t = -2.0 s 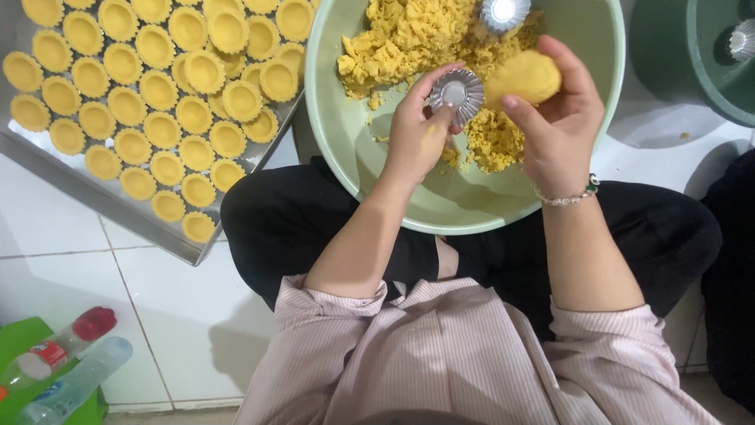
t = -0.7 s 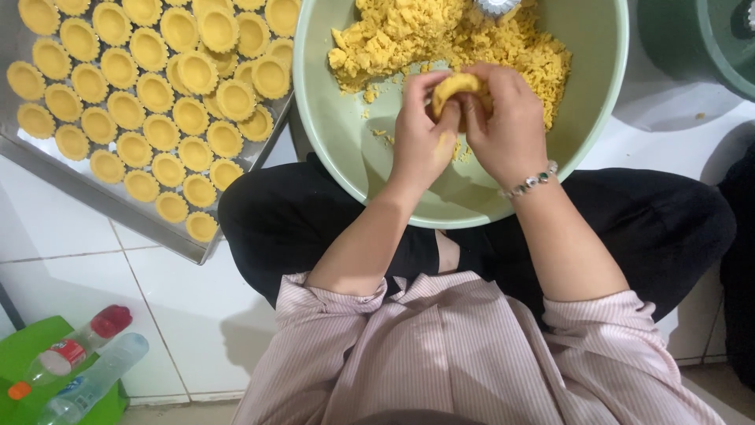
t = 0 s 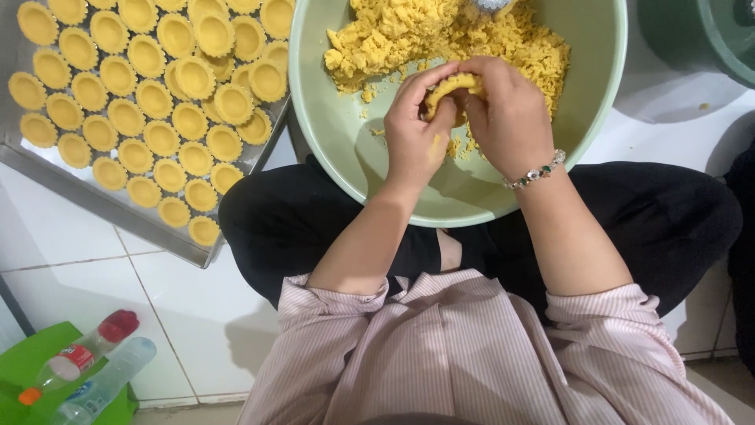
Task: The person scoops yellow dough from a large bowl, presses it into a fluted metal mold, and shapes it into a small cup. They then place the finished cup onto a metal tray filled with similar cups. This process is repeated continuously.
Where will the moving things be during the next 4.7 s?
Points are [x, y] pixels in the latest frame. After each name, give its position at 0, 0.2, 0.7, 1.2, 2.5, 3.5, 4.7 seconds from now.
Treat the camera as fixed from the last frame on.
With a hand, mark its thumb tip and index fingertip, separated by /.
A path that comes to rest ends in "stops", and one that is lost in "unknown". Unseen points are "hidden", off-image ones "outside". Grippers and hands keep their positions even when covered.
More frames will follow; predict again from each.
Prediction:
fluted metal tart mold: [454, 98] [455, 99] [454, 99] [456, 102] [431, 117] [430, 111] [420, 101]
piece of yellow dough: [454, 91] [455, 91] [453, 93] [458, 95] [432, 119] [430, 111] [417, 99]
left hand: [449, 97]/[455, 65] [450, 98]/[456, 67] [453, 101]/[456, 67] [450, 105]/[462, 72] [432, 119]/[429, 90] [436, 108]/[436, 80] [436, 95]/[429, 78]
right hand: [467, 88]/[467, 64] [469, 88]/[468, 63] [467, 85]/[472, 68] [467, 93]/[478, 76] [415, 189]/[423, 134] [425, 188]/[439, 106] [427, 186]/[430, 105]

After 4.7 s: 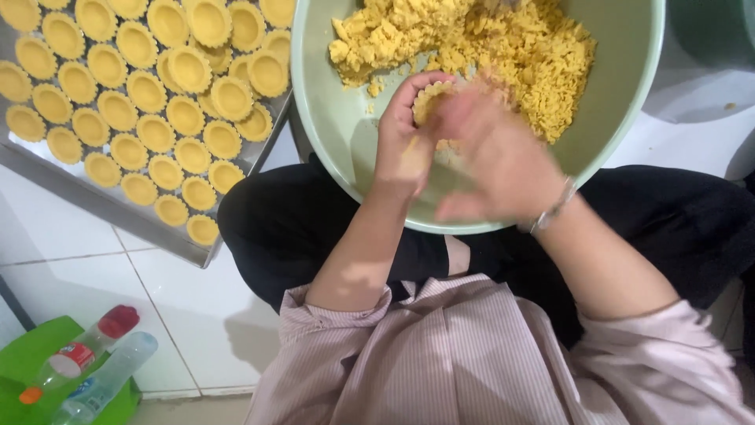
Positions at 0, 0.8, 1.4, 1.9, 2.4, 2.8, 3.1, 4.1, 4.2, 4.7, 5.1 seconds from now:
fluted metal tart mold: [439, 106] [434, 102] [420, 96] [450, 101] [460, 108] [463, 112] [461, 121] [461, 131] [455, 131] [467, 139] [493, 150]
piece of yellow dough: [436, 104] [434, 102] [420, 96] [450, 99] [460, 106] [463, 109] [461, 118] [459, 128] [455, 131] [467, 139] [493, 150]
left hand: [458, 101]/[450, 81] [443, 98]/[439, 71] [426, 90]/[423, 72] [457, 110]/[432, 86] [454, 115]/[450, 55] [451, 122]/[458, 59] [448, 123]/[467, 65] [450, 135]/[471, 73] [450, 130]/[462, 78] [429, 97]/[495, 62] [454, 103]/[476, 46]
right hand: [446, 202]/[453, 115] [427, 230]/[416, 154] [430, 195]/[436, 114] [470, 103]/[483, 47] [463, 96]/[473, 87] [463, 101]/[467, 84] [464, 105]/[473, 95] [458, 122]/[465, 108] [458, 122]/[467, 97] [565, 214]/[575, 62] [567, 206]/[554, 47]

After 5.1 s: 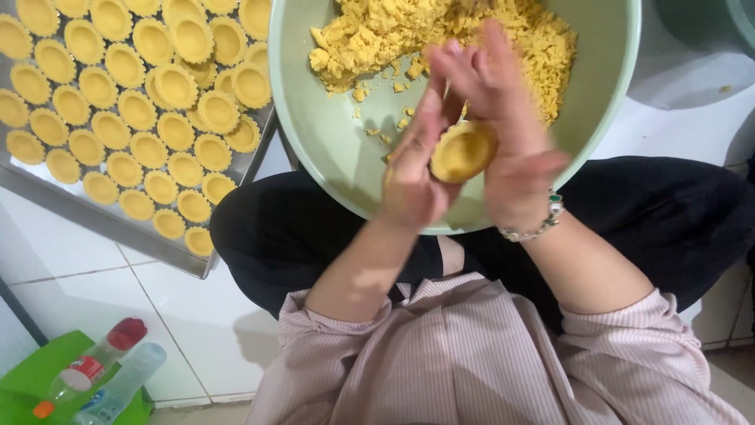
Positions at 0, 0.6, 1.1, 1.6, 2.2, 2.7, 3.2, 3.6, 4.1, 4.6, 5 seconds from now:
fluted metal tart mold: [462, 152] [471, 159] [444, 168] [425, 151] [426, 153] [438, 154] [294, 126] [149, 148] [150, 126] stops
piece of yellow dough: [462, 152] [471, 159] [442, 168] [425, 151] [426, 153] [438, 154] [294, 126] [149, 148] [150, 126] stops
left hand: [421, 107]/[444, 49] [447, 142]/[487, 76] [406, 129]/[465, 101] [363, 111]/[434, 117] [361, 113]/[440, 132] [388, 97]/[460, 135] [260, 127]/[271, 115] [142, 152]/[116, 140] [5, 152]/outside [355, 56]/[359, 35] [334, 49]/[335, 29]
right hand: [532, 205]/[508, 47] [463, 150]/[458, 69] [474, 196]/[428, 124] [420, 133]/[430, 96] [421, 154]/[464, 62] [426, 130]/[430, 123] [495, 24]/[464, 28] [430, 67]/[423, 63] [432, 90]/[424, 84] [413, 112]/[422, 69] [387, 122]/[384, 99]

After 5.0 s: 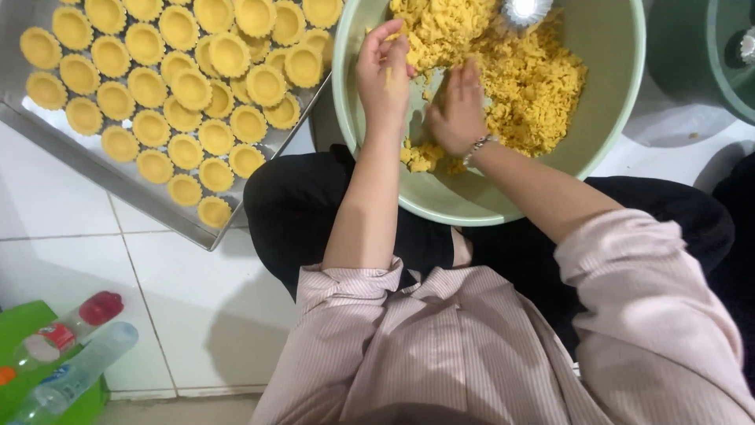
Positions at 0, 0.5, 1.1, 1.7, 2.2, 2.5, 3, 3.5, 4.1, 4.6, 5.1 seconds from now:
piece of yellow dough: hidden [414, 163] [483, 120] [504, 115] [483, 98] [465, 97] hidden hidden hidden [501, 90] [481, 98]
fluted metal tart mold: hidden hidden hidden hidden hidden hidden hidden hidden [508, 41] [487, 77] [481, 100]
left hand: [402, 40]/[404, 25] [401, 36]/[403, 20] [494, 59]/[493, 40] [462, 84]/[454, 85] [489, 93]/[479, 57] [473, 79]/[471, 73] [477, 65]/[529, 48] [434, 96]/[459, 60] [463, 64]/[461, 63] [465, 72]/[484, 57] [474, 106]/[481, 63]
right hand: [427, 115]/[427, 95] [406, 173]/[388, 156] [496, 100]/[483, 110] [476, 97]/[476, 109] [503, 115]/[504, 92] [517, 103]/[498, 66] [468, 148]/[471, 80] [470, 148]/[463, 103] [507, 78]/[513, 70] [499, 106]/[520, 52] [480, 106]/[495, 68]

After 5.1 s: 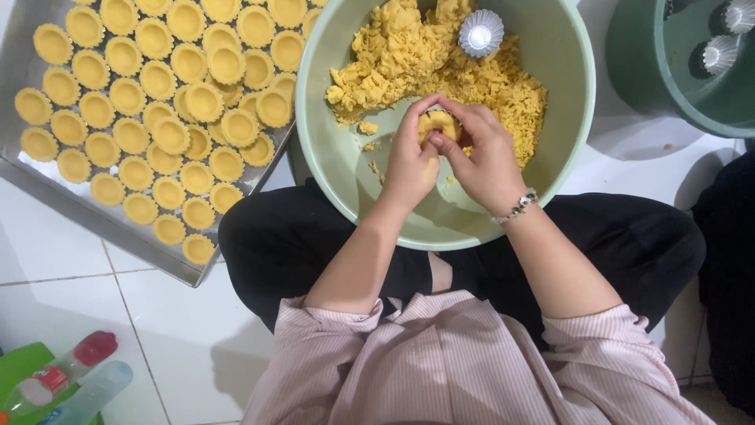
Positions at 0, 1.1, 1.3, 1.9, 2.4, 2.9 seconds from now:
left hand: [433, 134]/[434, 95] [442, 134]/[440, 116] [439, 135]/[440, 111] [445, 135]/[445, 109] stops
right hand: [436, 136]/[446, 100] [458, 125]/[456, 104] stops

